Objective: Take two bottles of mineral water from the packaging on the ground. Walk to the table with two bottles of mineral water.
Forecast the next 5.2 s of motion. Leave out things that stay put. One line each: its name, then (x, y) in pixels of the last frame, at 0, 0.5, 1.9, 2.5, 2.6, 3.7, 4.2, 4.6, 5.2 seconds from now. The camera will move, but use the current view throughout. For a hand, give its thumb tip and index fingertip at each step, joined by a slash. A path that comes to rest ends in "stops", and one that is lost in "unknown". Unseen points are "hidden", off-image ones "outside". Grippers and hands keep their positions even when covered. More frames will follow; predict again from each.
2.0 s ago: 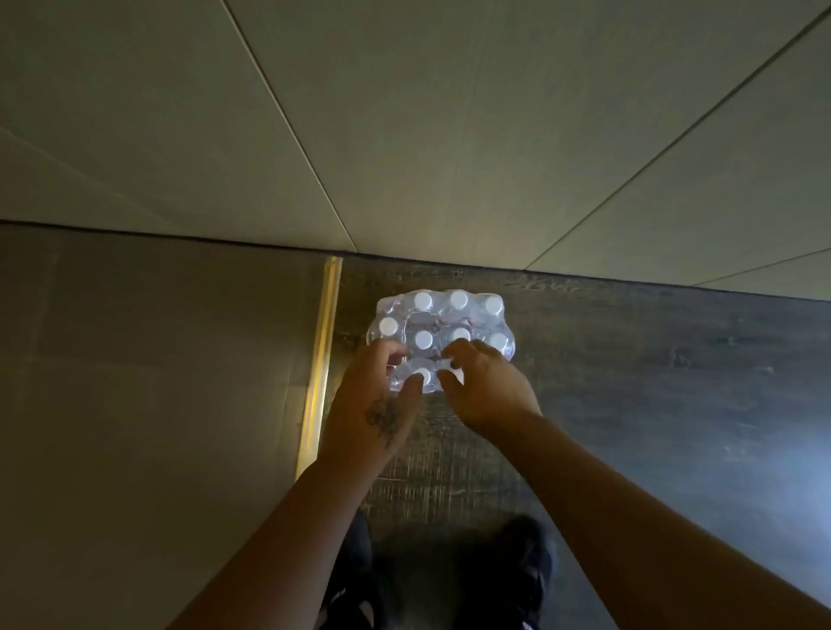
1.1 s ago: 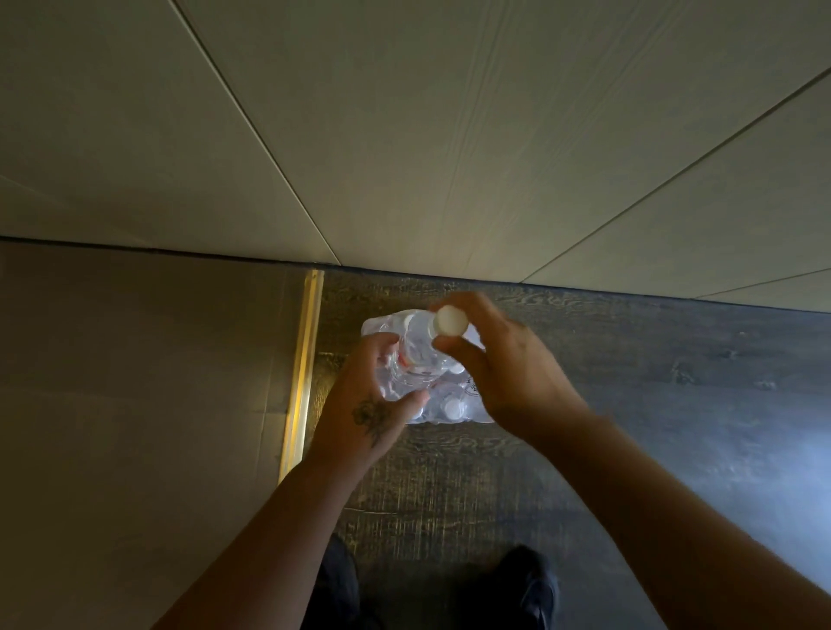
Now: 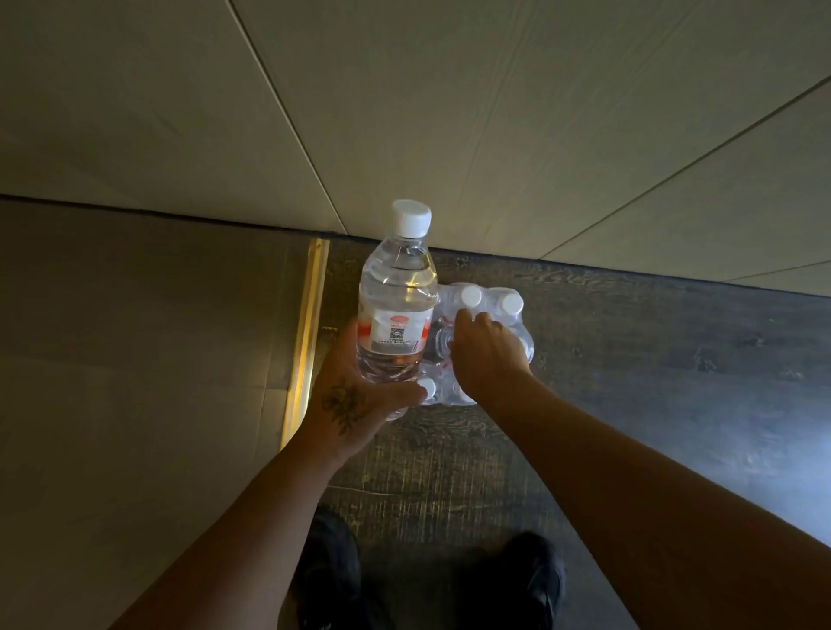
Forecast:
clear water bottle with red and white label: (396, 318) (414, 304) (444, 262) (467, 291) (490, 306) hidden hidden hidden hidden
clear water bottle with red and white label: (448, 344) (519, 294) (502, 297) (571, 303) (574, 323) hidden hidden hidden hidden
left hand: (437, 396)/(397, 323) (446, 397)/(414, 319) (485, 357)/(452, 277) (502, 406)/(468, 310) (528, 439)/(483, 322) unknown
right hand: (455, 343)/(462, 320) (551, 234)/(574, 241) (458, 321)/(480, 278) (502, 389)/(507, 334) (530, 420)/(525, 353) unknown

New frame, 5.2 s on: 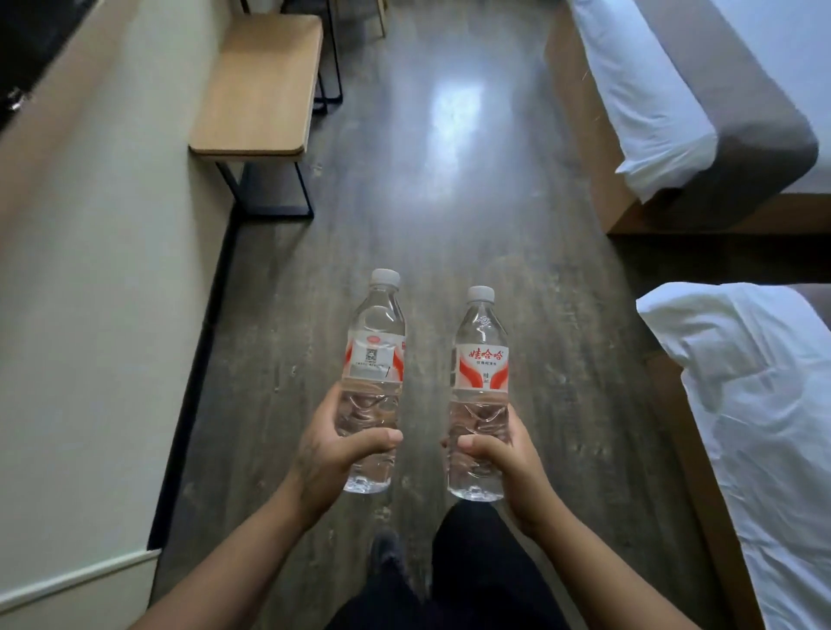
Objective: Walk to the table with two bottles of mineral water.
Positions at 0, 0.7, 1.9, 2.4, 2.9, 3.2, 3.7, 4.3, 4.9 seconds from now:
clear water bottle with red and white label: (373, 382) (417, 42) outside outside outside outside outside outside outside
clear water bottle with red and white label: (479, 395) (474, 58) outside outside outside outside outside outside outside
left hand: (395, 439)/(382, 386) (437, 54)/(423, 57) outside outside outside outside outside outside outside
right hand: (456, 445)/(463, 399) (465, 72)/(463, 67) outside outside outside outside outside outside outside

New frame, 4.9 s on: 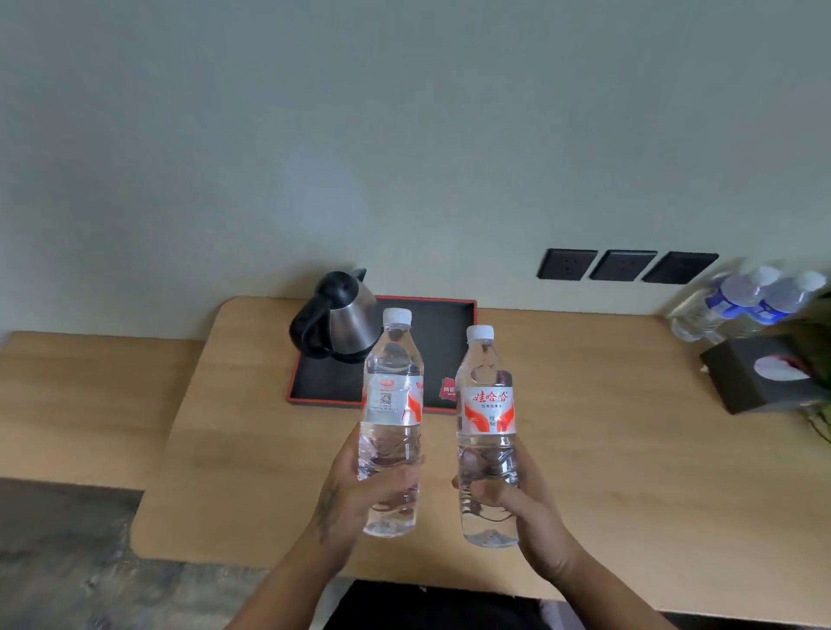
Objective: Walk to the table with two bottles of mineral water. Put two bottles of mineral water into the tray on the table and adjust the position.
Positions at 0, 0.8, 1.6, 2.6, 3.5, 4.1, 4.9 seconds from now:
clear water bottle with red and white label: (391, 422) (412, 257) (433, 285) (432, 298) (431, 286) stops
clear water bottle with red and white label: (487, 435) (478, 258) (472, 285) (468, 301) (463, 291) stops
left hand: (422, 476)/(407, 436) (431, 301)/(418, 261) (439, 321)/(432, 294) (440, 324)/(432, 299) (441, 299)/(429, 260) (414, 270)/(444, 271) (436, 273)/(435, 262)
right hand: (474, 490)/(469, 447) (463, 298)/(474, 257) (456, 314)/(466, 277) (453, 327)/(463, 294) (458, 308)/(474, 279) (464, 270)/(465, 260) (464, 271)/(466, 259)

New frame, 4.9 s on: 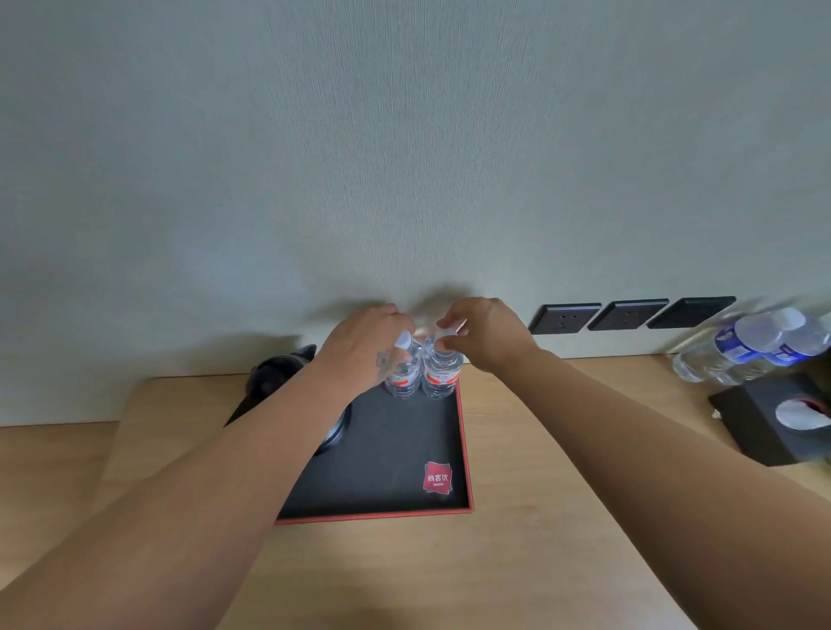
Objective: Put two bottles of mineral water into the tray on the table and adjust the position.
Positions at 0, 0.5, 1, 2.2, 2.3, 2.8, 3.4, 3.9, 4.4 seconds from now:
right hand: (442, 344)/(443, 326) (440, 345)/(441, 326) (451, 352)/(438, 326) (449, 349)/(441, 327) (450, 349)/(441, 325) (448, 343)/(444, 317) (448, 334)/(443, 313) (445, 334)/(443, 308) (447, 345)/(447, 315)

